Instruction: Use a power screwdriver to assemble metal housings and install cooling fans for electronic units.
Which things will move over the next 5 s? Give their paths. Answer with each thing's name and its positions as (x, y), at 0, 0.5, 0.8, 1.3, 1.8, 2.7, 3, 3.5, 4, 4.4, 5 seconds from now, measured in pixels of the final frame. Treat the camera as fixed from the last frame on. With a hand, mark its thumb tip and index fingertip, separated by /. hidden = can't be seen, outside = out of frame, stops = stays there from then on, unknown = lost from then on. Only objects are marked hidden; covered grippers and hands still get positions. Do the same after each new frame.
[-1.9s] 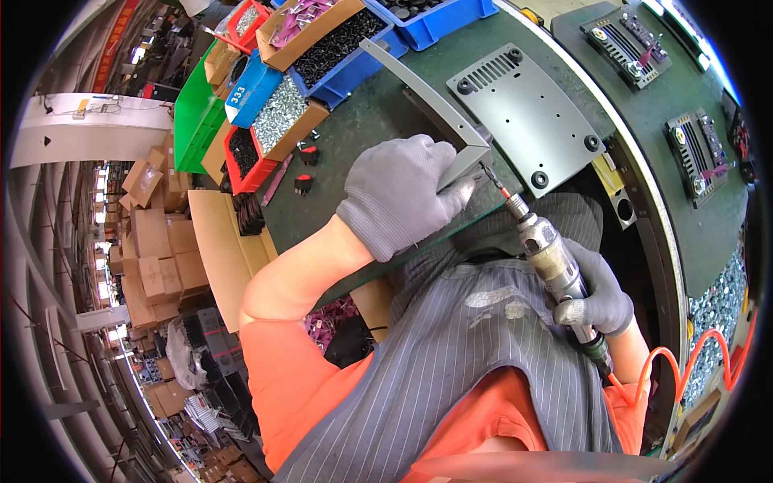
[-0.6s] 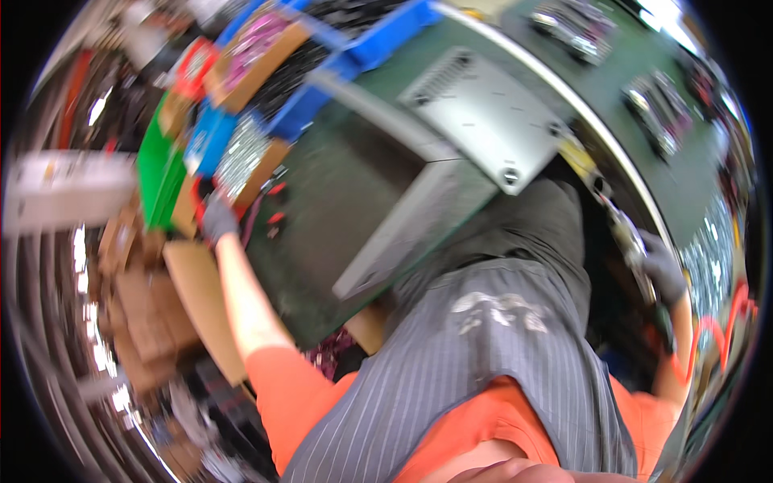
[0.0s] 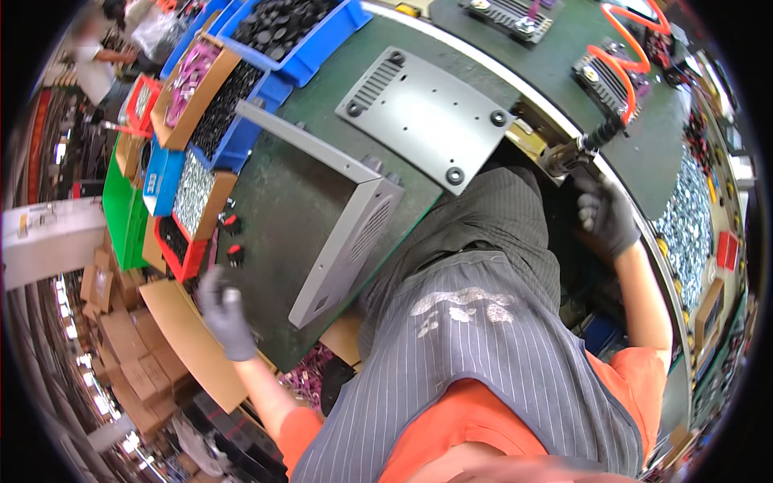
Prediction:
grey L-shaped metal housing: (353, 217) (348, 245) (310, 260) (344, 226) (344, 202) stops
grey L-shaped metal housing: (429, 121) (436, 113) (421, 165) (430, 147) (398, 95) (398, 95) (398, 95) (431, 98) (447, 100) (469, 78) (418, 85)
red and black rocker switch: (231, 223) (231, 223) (231, 223) (231, 223) (233, 225) (439, 60) (476, 71) (481, 55) (489, 79) (492, 61) (475, 51)
red and black rocker switch: (236, 254) (236, 254) (236, 254) (236, 254) (238, 230) (259, 123) (319, 97) hidden hidden hidden (366, 49)
left hand: (230, 287)/(216, 268) (311, 302)/(300, 297) (334, 298)/(276, 289) (366, 272)/(347, 268) (264, 231)/(223, 226) (303, 90)/(257, 49) (328, 54)/(341, 50) (443, 80)/(415, 61) (489, 143)/(426, 92) (491, 76)/(435, 72) outside
right hand: (592, 177)/(570, 186) (474, 184)/(468, 189) (495, 239)/(475, 249) (522, 170)/(520, 142) (497, 100)/(496, 59) (439, 99)/(424, 28) (494, 83)/(490, 56) (496, 68)/(487, 42) (507, 92)/(500, 64) (491, 63)/(500, 23) (457, 82)/outside

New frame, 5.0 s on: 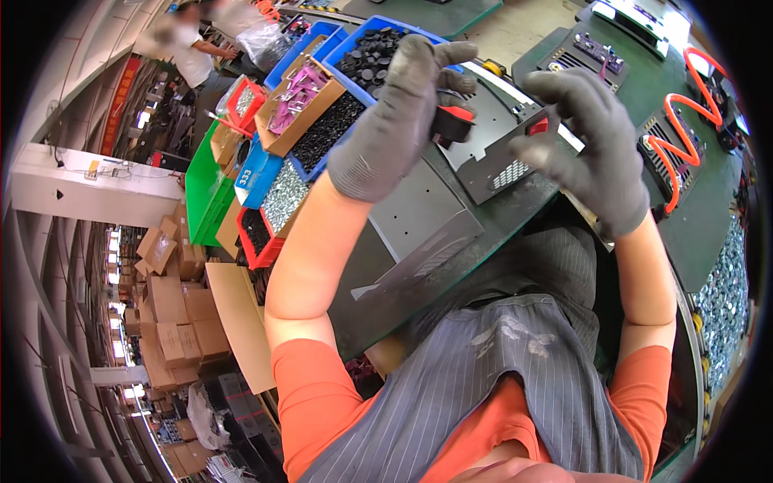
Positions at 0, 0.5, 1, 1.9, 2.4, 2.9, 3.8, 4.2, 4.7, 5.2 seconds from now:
grey L-shaped metal housing: (417, 235) (417, 235) (394, 203) (423, 222) (417, 243) (409, 249) stops
grey L-shaped metal housing: (498, 145) (498, 145) (498, 145) (491, 140) (493, 175) (507, 155) (485, 174) stops
red and black rocker switch: (452, 122) (449, 264) (437, 260) (420, 255) stops
black square cooling fan: hidden hidden hidden hidden hidden hidden (299, 291) (292, 261) (456, 143) (456, 143)
black square cooling fan: hidden hidden hidden hidden hidden hidden hidden (301, 278) (403, 221) (403, 225)
left hand: (423, 42)/(478, 60) (399, 210)/(394, 174) (443, 261)/(414, 247) (428, 290)/(421, 268) (429, 299)/(419, 291) (283, 287)/(278, 290) (296, 289)/(296, 295) (285, 279)/(292, 258) (386, 232)/(395, 218) (345, 132)/(335, 122)
right hand: (516, 154)/(530, 78) (479, 270)/(469, 250) (458, 252)/(448, 231) (613, 101)/(589, 80) (584, 129)/(571, 141) (591, 138)/(586, 124) (617, 138)/(601, 130) (591, 149)/(580, 138) (581, 217)/(571, 217) (627, 258)/(622, 259)

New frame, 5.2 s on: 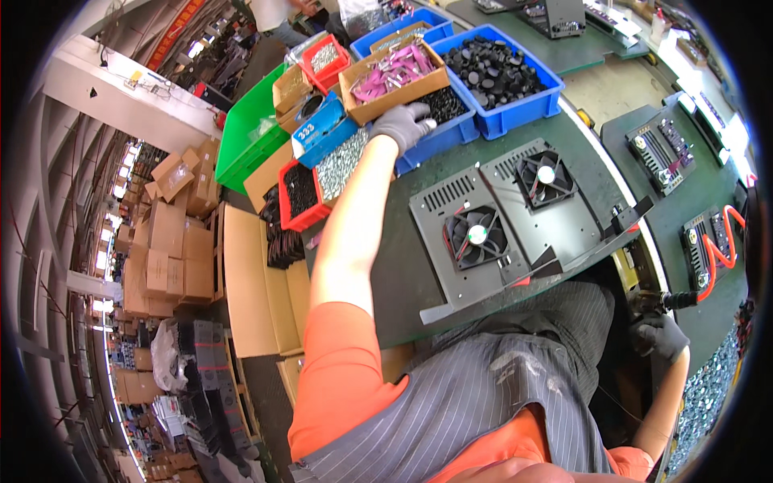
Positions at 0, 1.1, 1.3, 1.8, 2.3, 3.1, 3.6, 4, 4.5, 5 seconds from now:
pneumatic power screwdriver: (661, 302) (653, 307) (654, 306) (672, 363) (600, 336) (609, 377) (624, 347) (621, 346) (656, 336) (668, 323)
handful of small black screws: hidden hidden hidden (388, 112) (447, 164) (559, 296) hidden hidden hidden hidden
left hand: (432, 124)/(423, 111) (421, 130)/(418, 130) (412, 114)/(414, 115) (380, 105)/(384, 98) (385, 304)/(402, 288) (555, 284)/(571, 291) (473, 426)/(508, 412) (516, 197)/(520, 174) (581, 231)/(573, 231) (555, 223)/(550, 228)
right hand: (643, 330)/(637, 330) (637, 325)/(632, 312) (638, 320)/(629, 306) (655, 375)/(655, 340) (591, 365)/(593, 319) (582, 410)/(577, 360) (599, 387)/(598, 342) (600, 380)/(600, 341) (617, 382)/(613, 332) (620, 369)/(615, 322)

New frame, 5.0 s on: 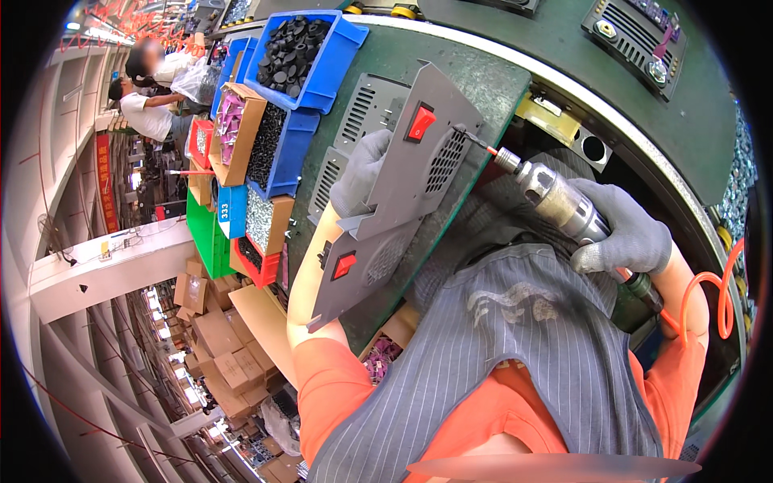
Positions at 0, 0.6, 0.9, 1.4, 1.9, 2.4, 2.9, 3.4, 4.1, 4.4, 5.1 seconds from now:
pneumatic power screwdriver: (568, 211) (565, 202) (568, 193) (550, 237) (490, 243) (499, 257) (559, 264) (534, 264) (528, 264) (524, 260) (491, 248)
grey L-shaped metal housing: (413, 145) (415, 141) (416, 144) (395, 154) (395, 154) (395, 154) (395, 154) (407, 152) (411, 149) (407, 145) (373, 169)
handful of small black screws: hidden hidden hidden hidden (345, 161) (346, 190) hidden hidden hidden hidden hidden
left hand: (406, 150)/(420, 150) (406, 146)/(422, 145) (413, 145)/(427, 144) (347, 146)/(369, 124) (319, 164)/(345, 150) (333, 180)/(364, 170) (400, 179)/(408, 164) (397, 178)/(407, 169) (400, 176)/(411, 168) (374, 160)/(392, 150) (303, 162)/(339, 146)
right hand: (578, 268)/(555, 202) (575, 260)/(553, 194) (573, 249)/(554, 182) (555, 323)/(532, 210) (496, 328)/(473, 222) (503, 338)/(484, 229) (559, 331)/(546, 248) (536, 321)/(523, 247) (527, 319)/(516, 246) (524, 319)/(516, 244) (499, 331)/(472, 226)

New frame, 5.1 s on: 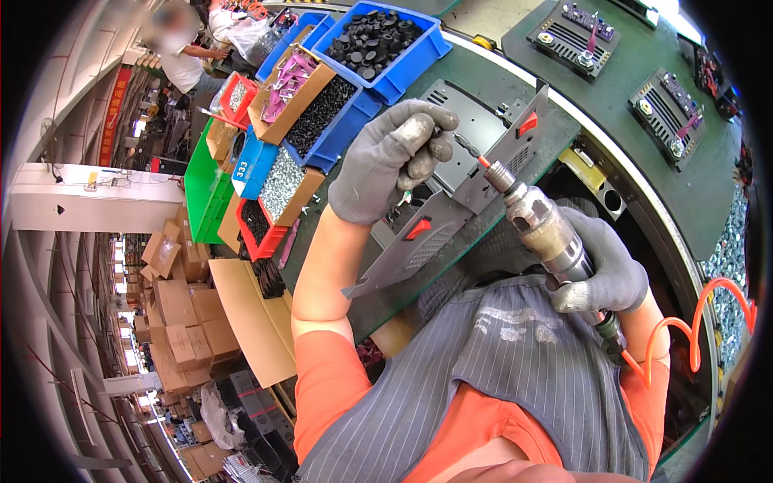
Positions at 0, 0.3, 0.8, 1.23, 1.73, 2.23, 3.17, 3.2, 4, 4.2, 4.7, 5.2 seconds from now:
pneumatic power screwdriver: (553, 242) (550, 245) (547, 250) (560, 278) (549, 269) (580, 265) (553, 251) (553, 251) (580, 239) (582, 236) (585, 226) (557, 263)
grey L-shaped metal housing: (487, 145) (487, 145) (487, 145) (487, 145) (487, 150) (487, 143) (487, 143) (487, 143) (487, 144) (489, 143) (493, 144) (474, 132)
handful of small black screws: hidden (451, 139) (460, 147) hidden hidden hidden (461, 149) (462, 151) hidden hidden hidden hidden
left hand: (421, 116)/(448, 120) (440, 125)/(458, 132) (456, 135)/(465, 142) (471, 170)/(473, 167) (461, 205)/(473, 192) (402, 145)/(415, 131) (454, 133)/(471, 140) (458, 135)/(475, 140) (500, 139)/(514, 154) (497, 140)/(513, 156) (497, 139)/(512, 159) (362, 252)/(369, 260)
right hand: (558, 310)/(531, 225) (553, 316)/(532, 230) (542, 319)/(532, 222) (557, 321)/(552, 265) (543, 298)/(538, 253) (574, 302)/(568, 250) (552, 314)/(538, 227) (553, 316)/(538, 228) (578, 270)/(571, 229) (582, 268)/(572, 228) (582, 254)/(572, 219) (553, 291)/(545, 249)

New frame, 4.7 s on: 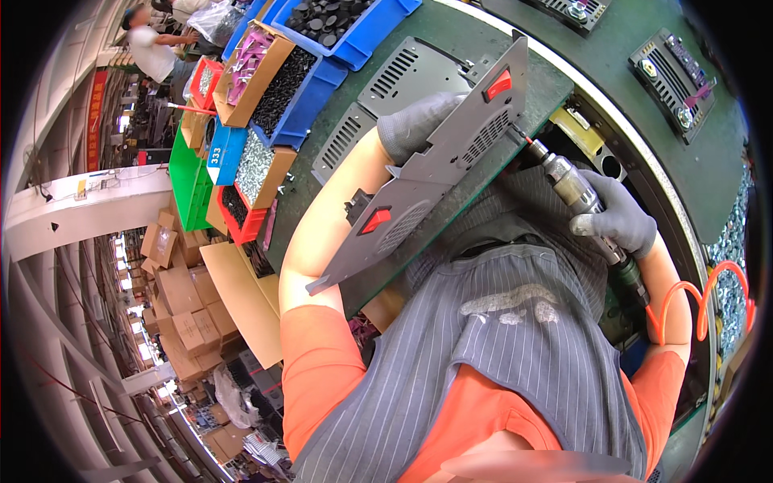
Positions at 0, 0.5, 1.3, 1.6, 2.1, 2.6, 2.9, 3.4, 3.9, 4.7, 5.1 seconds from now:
pneumatic power screwdriver: (580, 198) (549, 236) (519, 268) (490, 281) (473, 285) (478, 281) (488, 274) (544, 263) (548, 229) (534, 213) (536, 211)
grey L-shaped metal housing: (378, 220) (375, 208) (411, 138) (411, 138) (411, 138) (411, 138) (411, 138) (411, 138) (394, 145) stops
grey L-shaped metal housing: (465, 109) (439, 97) stops
black square cooling fan: hidden (357, 156) (357, 156) (357, 156) (357, 156) (357, 156) (357, 156) (355, 140) hidden hidden hidden
left hand: (473, 102)/(493, 122) (340, 229)/(348, 237) (387, 225)/(403, 212) (378, 238)/(396, 216) (369, 239)/(393, 227) (384, 233)/(401, 233) (382, 223)/(389, 213) (385, 147)/(382, 138) (407, 150)/(417, 139) (394, 137)/(410, 126) (396, 141)/(410, 131)
right hand: (576, 230)/(565, 188) (544, 268)/(536, 218) (522, 309)/(507, 252) (490, 325)/(475, 268) (476, 329)/(460, 276) (482, 323)/(462, 269) (493, 318)/(478, 265) (543, 306)/(531, 247) (555, 280)/(532, 217) (539, 266)/(515, 206) (541, 265)/(516, 205)

